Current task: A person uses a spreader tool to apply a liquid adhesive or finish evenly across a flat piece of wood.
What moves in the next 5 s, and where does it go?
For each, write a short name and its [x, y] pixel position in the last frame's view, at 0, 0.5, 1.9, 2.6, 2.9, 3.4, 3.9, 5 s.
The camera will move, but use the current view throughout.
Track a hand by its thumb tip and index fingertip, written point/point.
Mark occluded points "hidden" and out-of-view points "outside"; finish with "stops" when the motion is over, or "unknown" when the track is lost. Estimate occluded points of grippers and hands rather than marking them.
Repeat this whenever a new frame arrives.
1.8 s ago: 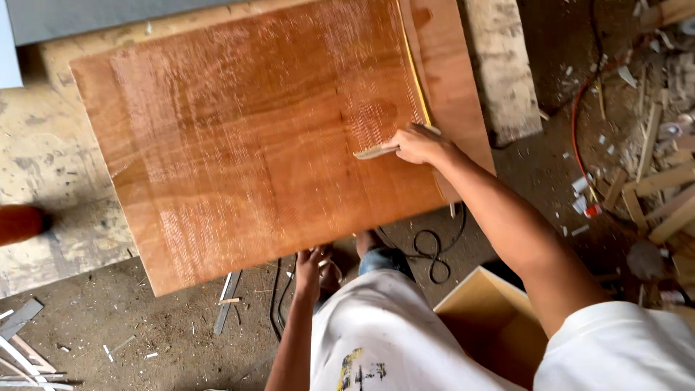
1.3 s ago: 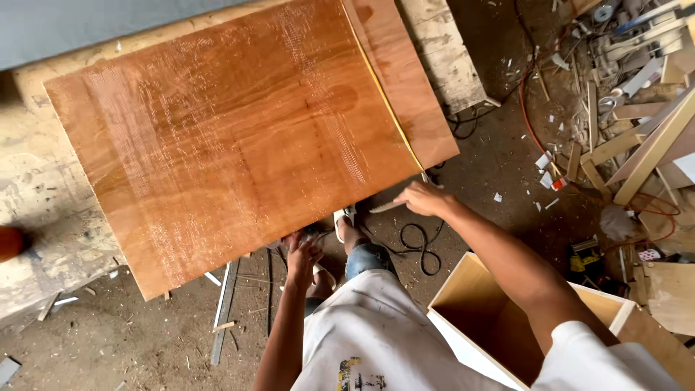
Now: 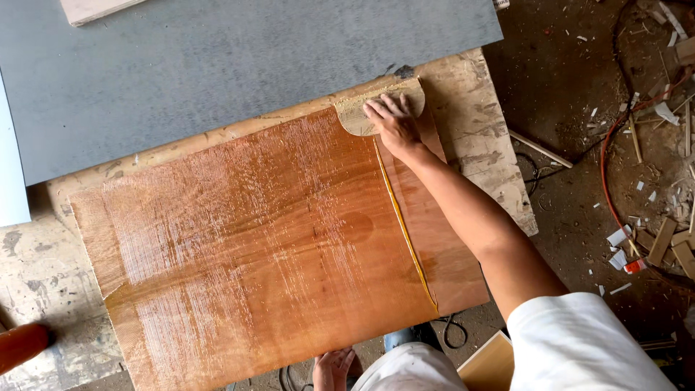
beige rounded glue spreader: [379, 108] [382, 128] [431, 355] [418, 269] [467, 293] [518, 310] [434, 247] [485, 197]
left hand: [339, 352]/[331, 343] [343, 352]/[336, 341] outside/[327, 388] [409, 353]/[404, 328] [400, 373]/[400, 329] [408, 369]/[404, 334] [427, 349]/[433, 316] [427, 337]/[433, 310]
right hand: [387, 119]/[364, 105] [386, 132]/[369, 131] [453, 370]/[424, 356] [431, 264]/[413, 278] [478, 290]/[468, 304] [530, 305]/[510, 313] [439, 240]/[430, 254] [488, 197]/[484, 212]

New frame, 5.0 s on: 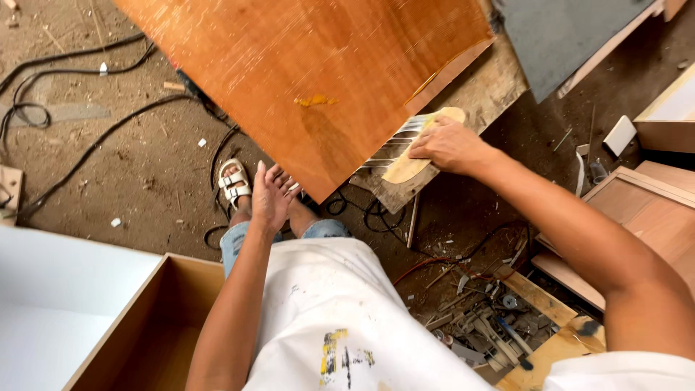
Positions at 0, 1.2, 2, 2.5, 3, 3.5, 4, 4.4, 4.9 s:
beige rounded glue spreader: [424, 146] [426, 108] [463, 35] [446, 40] [480, 64] [484, 47] outside [453, 26] [455, 15]
left hand: [259, 163]/[283, 163] [274, 155]/[287, 153] [278, 162]/[291, 156] [277, 159]/[291, 157] [276, 159]/[291, 158] [275, 158]/[289, 156] [251, 154]/[273, 155] [222, 127]/[253, 146] [207, 93]/[240, 119]
right hand: [427, 146]/[406, 155] [434, 119]/[409, 114] [463, 41]/[444, 47] [450, 51]/[429, 53] [488, 70]/[464, 76] [504, 44]/[475, 47] [476, 17]/[461, 0] [444, 26]/[451, 8] [443, 26]/outside

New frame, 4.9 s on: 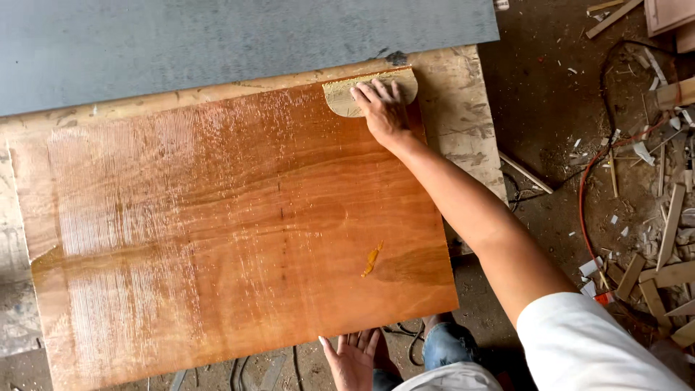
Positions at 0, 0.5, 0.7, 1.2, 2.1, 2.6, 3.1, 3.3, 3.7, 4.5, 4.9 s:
beige rounded glue spreader: [370, 92] [370, 93] [372, 104] [373, 192] [377, 351] [302, 194] [306, 110] [307, 107] [308, 104] [307, 264] [321, 371]
left hand: [320, 338]/[348, 318] [316, 338]/[348, 318] [313, 340]/[345, 320] [306, 346]/[340, 325] [249, 381]/[282, 345] [237, 368]/[270, 352] [240, 347]/[272, 337] [241, 346]/[275, 339] [239, 346]/[274, 339] [221, 356]/[249, 353] [210, 373]/[245, 349]
right hand: [372, 105]/[353, 88] [367, 102]/[352, 93] [381, 110]/[356, 106] [390, 193]/[360, 192] [391, 362]/[383, 356] [314, 202]/[287, 190] [313, 118]/[289, 106] [315, 116]/[289, 103] [317, 115]/[291, 101] [318, 270]/[304, 266] [327, 385]/[320, 372]

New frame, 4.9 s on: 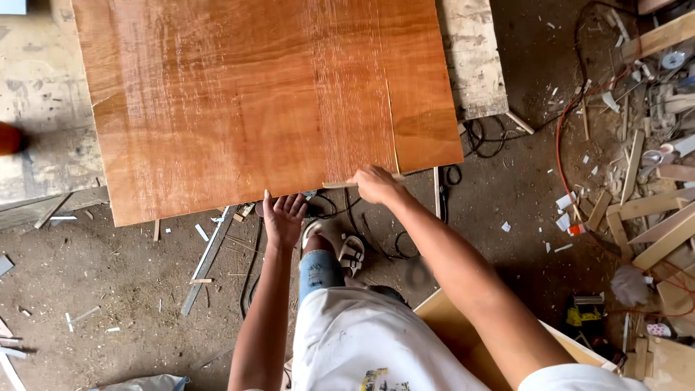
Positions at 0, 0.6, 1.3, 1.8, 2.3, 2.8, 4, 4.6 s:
beige rounded glue spreader: [358, 181] [299, 111] outside outside outside [285, 127] outside outside
left hand: [264, 189]/[284, 195] [259, 191]/[275, 197] [265, 198]/[274, 198] [263, 190]/[275, 195] [260, 198]/[263, 200] [234, 214]/[240, 210] [201, 210]/[198, 210] [198, 206]/[201, 202]
right hand: [365, 188]/[356, 188] [314, 120]/[293, 108] [283, 5]/outside [288, 4]/outside outside [292, 128]/[281, 128] [231, 12]/outside outside

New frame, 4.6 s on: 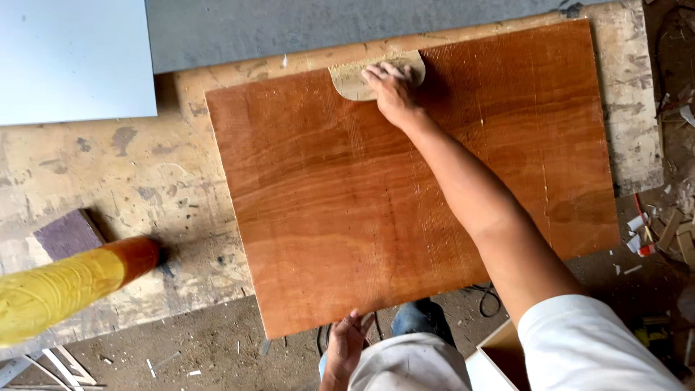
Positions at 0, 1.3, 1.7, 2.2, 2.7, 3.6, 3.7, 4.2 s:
beige rounded glue spreader: [377, 75] [385, 276] [318, 106] [317, 85] [322, 115] [368, 353] [355, 380] [245, 131]
left hand: [354, 314]/[353, 306] [329, 327]/[326, 325] [328, 333]/[324, 320] [314, 328]/[310, 320] [316, 325]/[313, 323] [264, 342]/[269, 328] stops
right hand: [373, 78]/[364, 71] [402, 280]/[375, 268] [307, 110]/[308, 96] [322, 102]/[304, 74] [334, 118]/[319, 116] [381, 378]/[380, 376] [370, 381]/[363, 378] [229, 131]/[240, 122]

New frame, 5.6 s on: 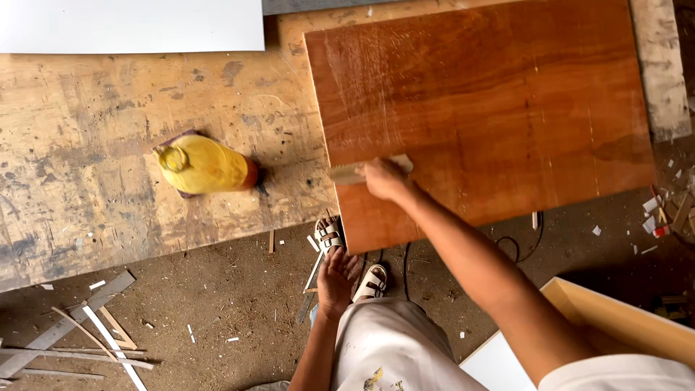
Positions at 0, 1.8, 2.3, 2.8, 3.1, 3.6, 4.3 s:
beige rounded glue spreader: [370, 169] outside [280, 75] [639, 65] [526, 59] [342, 112] [547, 116]
right hand: [361, 175]/[358, 178] outside/[588, 13] [286, 80]/[282, 82] [620, 89]/[624, 86] [518, 80]/[514, 81] [352, 133]/[345, 123] [539, 136]/[535, 142]

